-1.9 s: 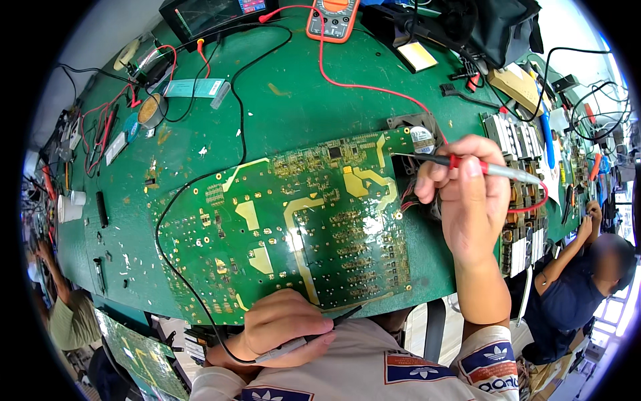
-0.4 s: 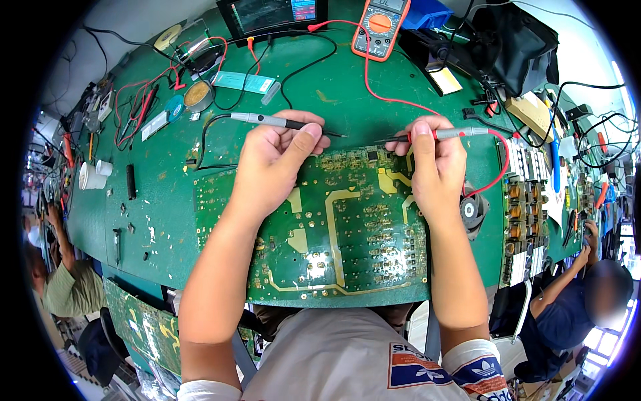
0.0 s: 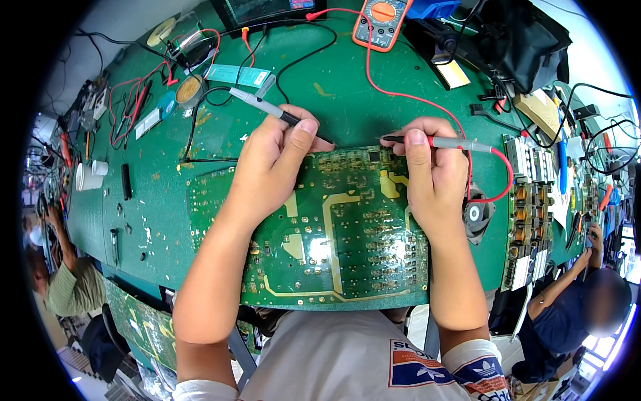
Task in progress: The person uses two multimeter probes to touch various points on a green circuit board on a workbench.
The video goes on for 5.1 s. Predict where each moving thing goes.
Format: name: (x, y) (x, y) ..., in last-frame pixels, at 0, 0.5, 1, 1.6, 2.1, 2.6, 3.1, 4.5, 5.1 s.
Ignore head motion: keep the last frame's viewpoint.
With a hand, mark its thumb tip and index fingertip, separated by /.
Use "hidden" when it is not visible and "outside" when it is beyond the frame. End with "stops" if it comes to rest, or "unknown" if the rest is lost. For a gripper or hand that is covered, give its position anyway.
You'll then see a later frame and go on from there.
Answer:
grey and black multimeter probe: (277, 112) (288, 124) (274, 130) (268, 141) (267, 136) (267, 138) (268, 139) (293, 139) (289, 135)
grey and red multimeter probe: (435, 142) (422, 138) (420, 168) (407, 186) (403, 185) (399, 185) (400, 186) (396, 182) (396, 178)
left hand: (311, 121)/(315, 127) (316, 138)/(320, 142) (304, 148)/(307, 146) (304, 158)/(308, 163) (305, 153)/(306, 156) (308, 155)/(307, 164) (307, 157)/(307, 164) (315, 157)/(314, 161) (314, 155)/(316, 154)
right hand: (410, 130)/(404, 135) (384, 136)/(383, 142) (382, 170)/(388, 151) (366, 185)/(369, 169) (362, 185)/(365, 169) (360, 181)/(364, 168) stops

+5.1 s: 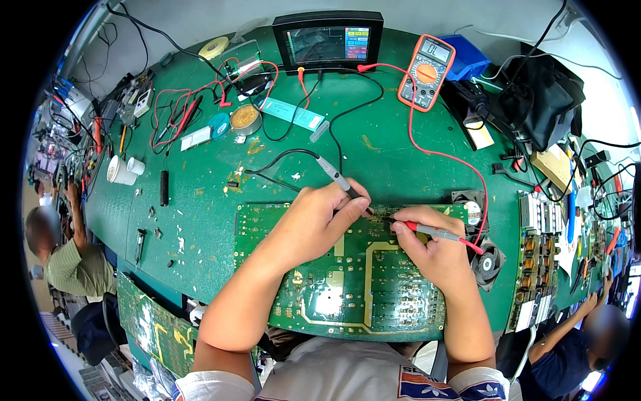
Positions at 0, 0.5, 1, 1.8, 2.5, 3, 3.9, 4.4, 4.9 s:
grey and black multimeter probe: (342, 181) (346, 184) (346, 185) (341, 180) (346, 181) (328, 180) (321, 189) (324, 197) (328, 200)
grey and red multimeter probe: (428, 230) (426, 232) (425, 231) (430, 227) (428, 230) (427, 244) (429, 246) stops
left hand: (362, 203)/(362, 202) (366, 202)/(363, 204) (365, 203)/(361, 204) (358, 204)/(355, 211) (363, 204)/(358, 210) (353, 203)/(353, 213) (354, 206)/(353, 213) (360, 212)/(360, 213) (357, 214)/(360, 215)
right hand: (397, 226)/(402, 220) (396, 228)/(399, 220) (395, 227)/(401, 220) (397, 225)/(402, 217) (398, 227)/(401, 219) (400, 233)/(403, 224) stops

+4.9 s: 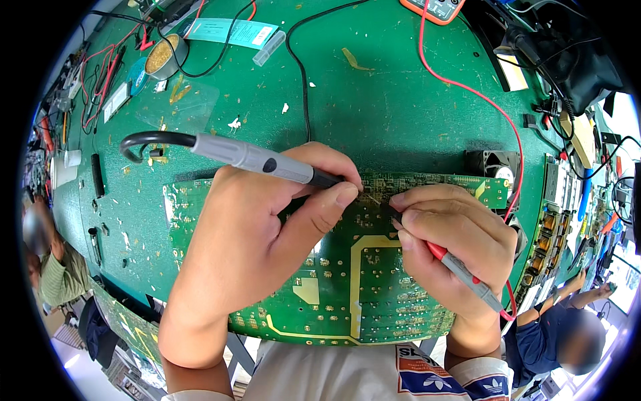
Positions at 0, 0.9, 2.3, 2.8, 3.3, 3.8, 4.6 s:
grey and black multimeter probe: (280, 166) (320, 137) (302, 142) (317, 150) (318, 145) (316, 147) (322, 123)
grey and red multimeter probe: (448, 260) (449, 241) (452, 252) (449, 248) (449, 245) (448, 245) (450, 165)
left hand: (333, 192)/(339, 187) (348, 175)/(338, 178) (340, 179)/(337, 178) (343, 182)/(332, 191) (348, 182)/(331, 189) (348, 181)/(341, 180) (350, 174)/(341, 175)
right hand: (406, 226)/(410, 220) (405, 219)/(415, 212) (409, 221)/(416, 219) (408, 225)/(415, 218) (407, 223)/(415, 215) (405, 222)/(413, 217) (383, 181)/(393, 174)

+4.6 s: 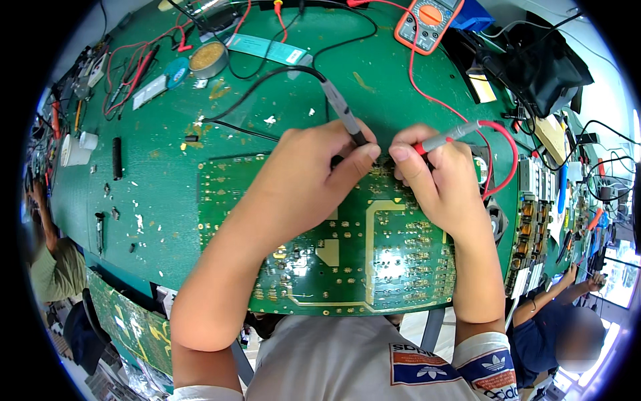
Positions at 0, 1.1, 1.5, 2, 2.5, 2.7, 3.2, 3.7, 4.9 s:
grey and black multimeter probe: (348, 118) (334, 115) (333, 115) (332, 114) (333, 115) (333, 115) (332, 114) (333, 114) (331, 123)

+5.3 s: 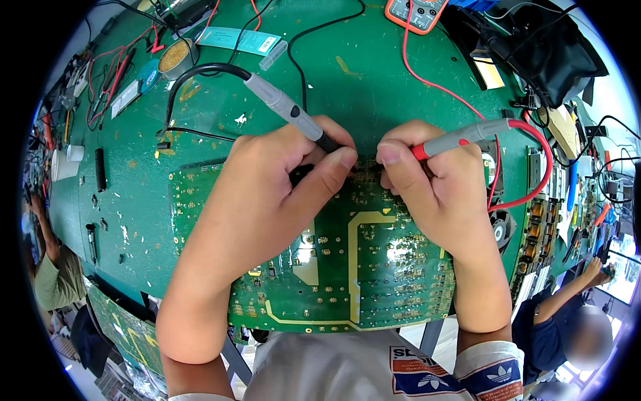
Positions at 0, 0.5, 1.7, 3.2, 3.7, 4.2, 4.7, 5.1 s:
grey and black multimeter probe: (301, 119) (302, 119) (301, 125) (308, 131) (306, 129) (300, 126) (293, 130) (294, 147)
grey and red multimeter probe: (438, 145) (434, 147) (440, 144) (424, 156) (421, 155) (424, 146) (471, 140) (474, 154)
left hand: (339, 155)/(337, 157) (341, 158)/(339, 159) (344, 151)/(340, 162) (342, 156)/(340, 163) (348, 156)/(345, 156) (345, 151)/(342, 152) (335, 155)/(338, 164) (354, 165)/(357, 167)
right hand: (381, 150)/(386, 157) (376, 156)/(385, 160) (382, 150)/(390, 159) (373, 164)/(393, 177) (371, 163)/(384, 168) (376, 156)/(386, 162) (407, 135)/(407, 147) (408, 152)/(412, 159)

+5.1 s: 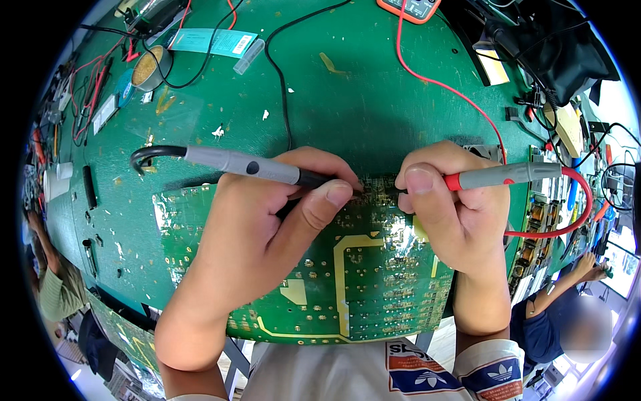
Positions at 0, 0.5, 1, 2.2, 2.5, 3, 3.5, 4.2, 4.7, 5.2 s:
grey and black multimeter probe: (270, 170) (267, 170) (277, 174) (289, 166) (283, 168) (285, 168) (292, 166) (281, 170) (281, 169) (295, 168)
grey and red multimeter probe: (474, 178) (453, 180) (448, 176) (446, 168) (452, 168) (449, 169) (451, 170) (446, 168) (447, 167) (445, 173)
right hand: (398, 174)/(402, 182) (385, 179)/(390, 181) (381, 179)/(392, 186) (384, 176)/(400, 186) (387, 173)/(403, 185) (384, 175)/(402, 185) (388, 176)/(400, 185) (384, 177)/(398, 187) stops

